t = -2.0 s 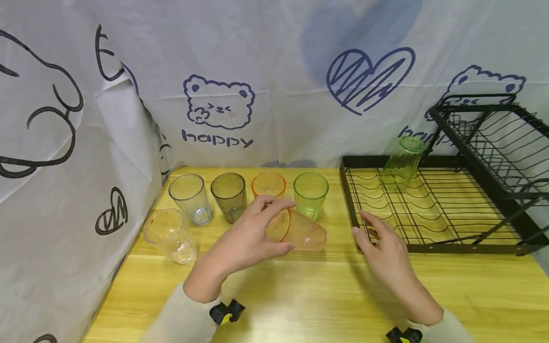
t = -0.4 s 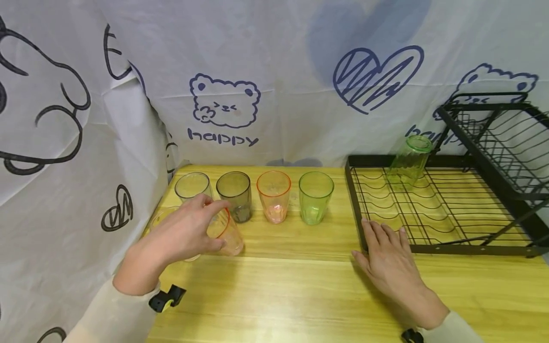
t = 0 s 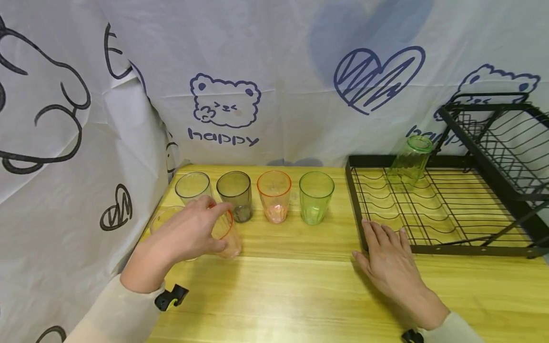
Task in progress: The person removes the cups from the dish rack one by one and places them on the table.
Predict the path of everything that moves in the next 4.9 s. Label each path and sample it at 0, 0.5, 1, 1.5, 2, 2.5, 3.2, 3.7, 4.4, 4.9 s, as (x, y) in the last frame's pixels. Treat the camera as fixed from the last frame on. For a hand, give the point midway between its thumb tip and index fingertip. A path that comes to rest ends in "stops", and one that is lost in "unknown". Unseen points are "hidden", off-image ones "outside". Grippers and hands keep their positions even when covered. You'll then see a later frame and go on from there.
right hand: (353, 233) (353, 233) (353, 233) (352, 233) (352, 233) (352, 233) (352, 231) (374, 201) (408, 143) (401, 139)

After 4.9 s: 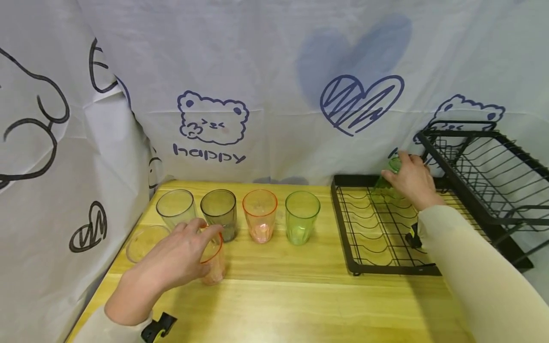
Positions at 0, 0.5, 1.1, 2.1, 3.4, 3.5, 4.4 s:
green translucent cup: (389, 180) (388, 180) (386, 180) (388, 187) (379, 208) (379, 210) (364, 234)
left hand: (218, 245) (218, 245) (218, 245) (219, 243) (267, 236) (279, 238) (334, 234)
right hand: (384, 158) (381, 160) (381, 161) (379, 169) (378, 186) (378, 188) (366, 210)

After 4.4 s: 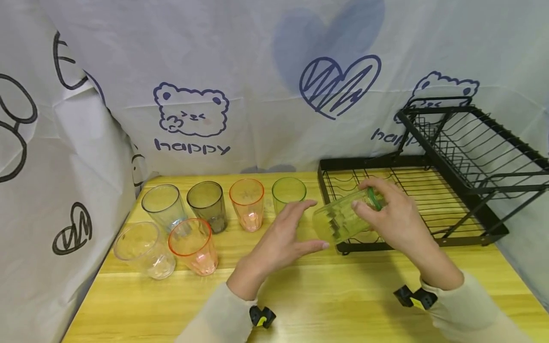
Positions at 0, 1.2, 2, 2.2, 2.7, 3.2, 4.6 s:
green translucent cup: (347, 216) (325, 219) (298, 218) (279, 222) (248, 242) stops
left hand: (319, 219) (307, 214) (284, 210) (274, 214) (255, 230) (249, 234) (248, 233)
right hand: (348, 193) (337, 198) (329, 204) (333, 208) (330, 225) (323, 235) (325, 235)

